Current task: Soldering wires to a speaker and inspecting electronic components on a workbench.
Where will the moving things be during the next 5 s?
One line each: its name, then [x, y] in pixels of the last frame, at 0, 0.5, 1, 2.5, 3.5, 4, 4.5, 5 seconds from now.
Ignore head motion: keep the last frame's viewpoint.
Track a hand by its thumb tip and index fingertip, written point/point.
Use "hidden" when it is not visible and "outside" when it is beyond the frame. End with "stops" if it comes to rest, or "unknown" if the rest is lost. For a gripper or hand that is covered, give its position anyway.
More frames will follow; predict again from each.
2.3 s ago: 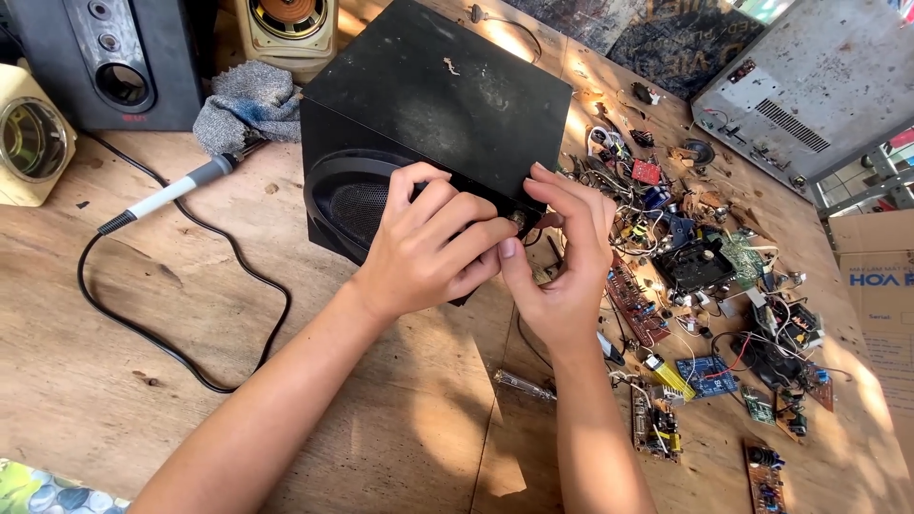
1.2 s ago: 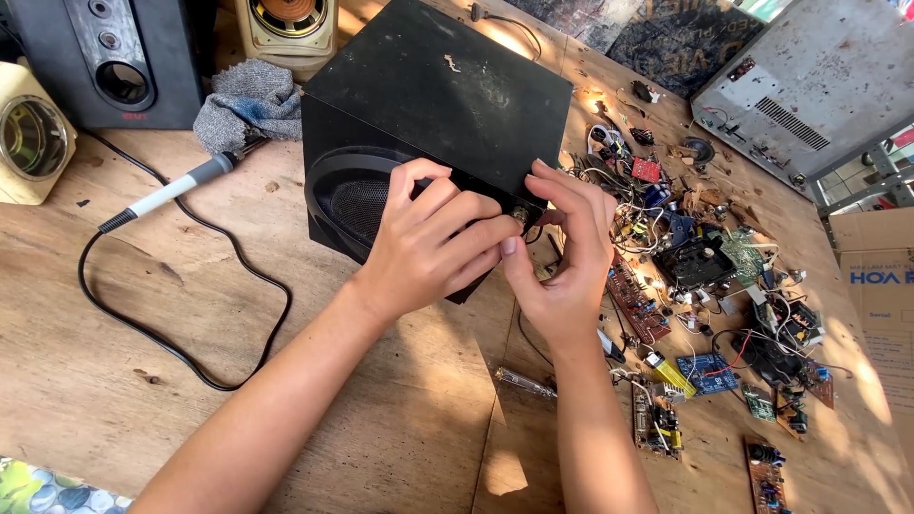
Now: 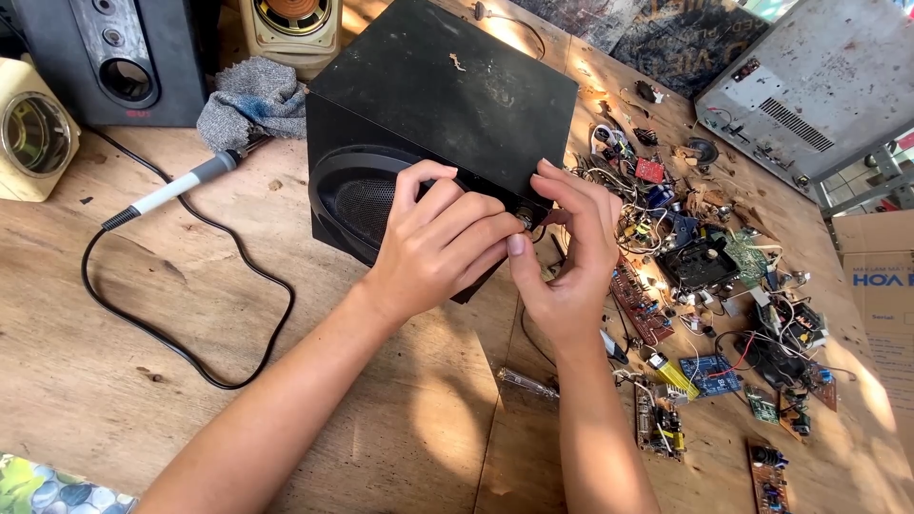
right hand: [511, 231]/[533, 181] [511, 230]/[534, 182] [510, 230]/[533, 179] [513, 224]/[537, 175] [514, 226]/[536, 178] [515, 229]/[534, 181] [524, 231]/[534, 180] [535, 221]/[535, 181]

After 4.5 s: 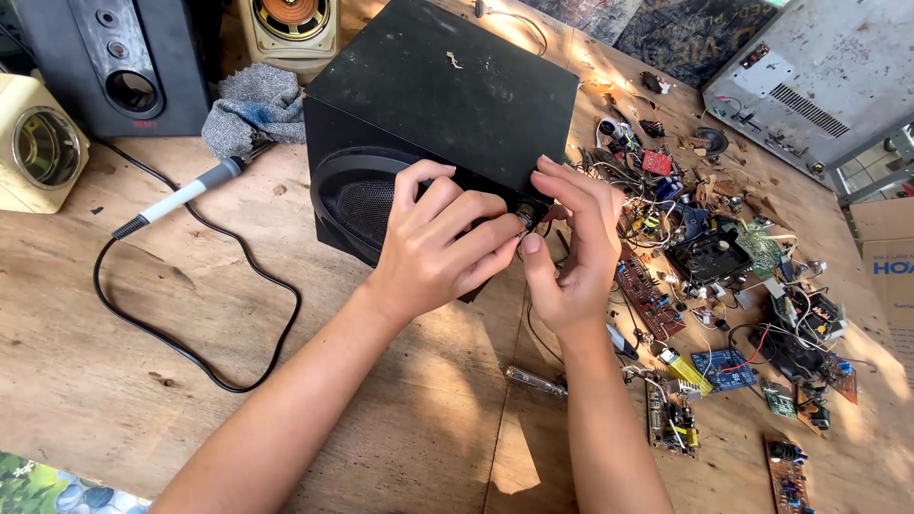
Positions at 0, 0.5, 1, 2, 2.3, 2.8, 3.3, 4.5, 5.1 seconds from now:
left hand: [523, 225]/[515, 224] [522, 229]/[520, 221] [519, 220]/[517, 219] [518, 223]/[523, 211] [519, 223]/[524, 209] [522, 220]/[525, 205] [521, 220]/[526, 207] [526, 233]/[528, 217] [522, 227]/[515, 228]
right hand: [524, 229]/[533, 177] [535, 219]/[535, 177] stops

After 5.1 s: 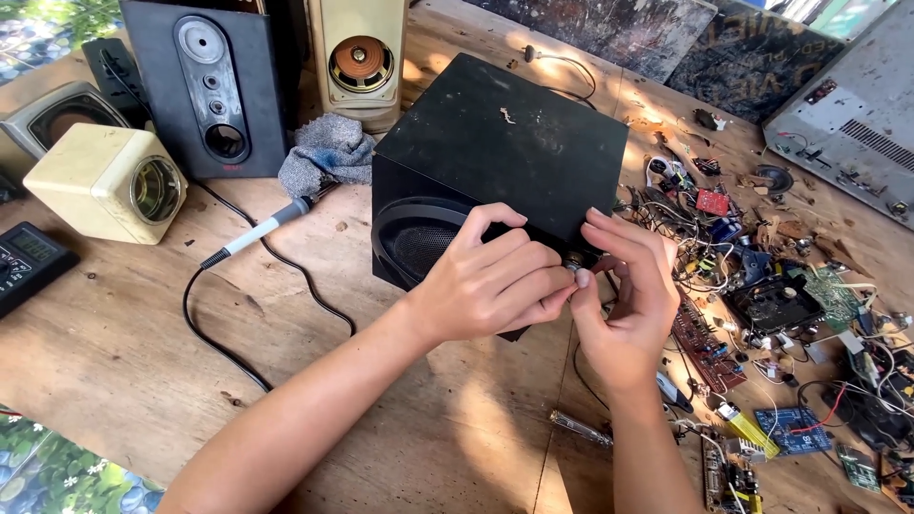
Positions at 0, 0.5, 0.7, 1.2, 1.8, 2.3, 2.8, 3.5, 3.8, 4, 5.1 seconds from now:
small metal potentiometer: [574, 263] [580, 263] [574, 262] [576, 261] [575, 261] [572, 260] [623, 316] [631, 339] [633, 363] [635, 362] [646, 357]
left hand: [570, 278]/[562, 278] [570, 288]/[573, 280] [569, 280]/[567, 282] [567, 283]/[577, 277] [567, 281]/[569, 277] [565, 278]/[567, 279] [598, 323]/[604, 317] [612, 346]/[616, 321] [592, 379]/[590, 374] [581, 364]/[587, 358] [594, 366]/[584, 360]
right hand: [583, 264]/[586, 231] [583, 266]/[591, 234] [584, 266]/[585, 231] [584, 264]/[585, 230] [584, 264]/[586, 231] [579, 263]/[584, 229] [646, 319]/[582, 297] [666, 321]/[625, 349] [617, 369]/[624, 360] [605, 323]/[611, 354] [636, 336]/[636, 368]

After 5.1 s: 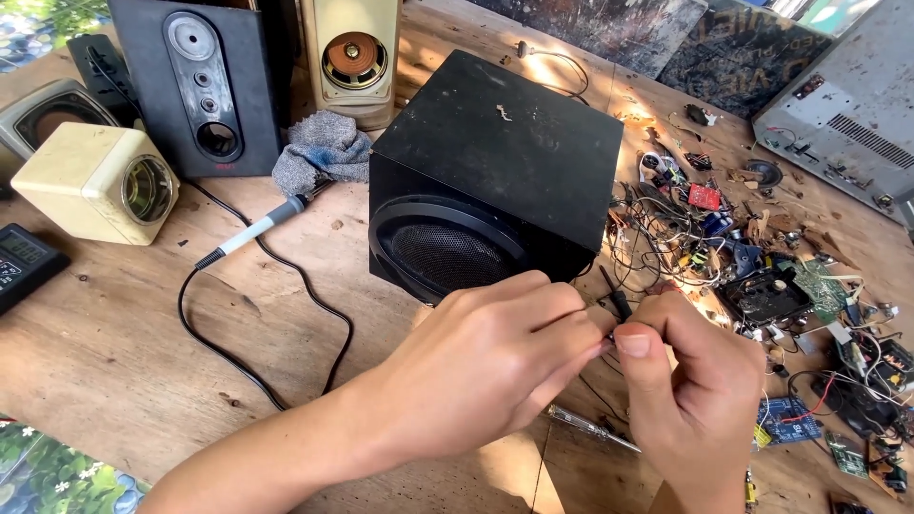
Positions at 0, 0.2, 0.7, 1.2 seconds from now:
small metal potentiometer: [636, 346] [638, 345] [650, 367] [661, 407]
left hand: [585, 356]/[575, 351] [596, 360]/[582, 353] [604, 382]/[587, 382] [615, 420]/[609, 420]
right hand: [626, 326]/[627, 358] [620, 348]/[626, 374] [632, 374]/[637, 391] [630, 441]/[639, 413]

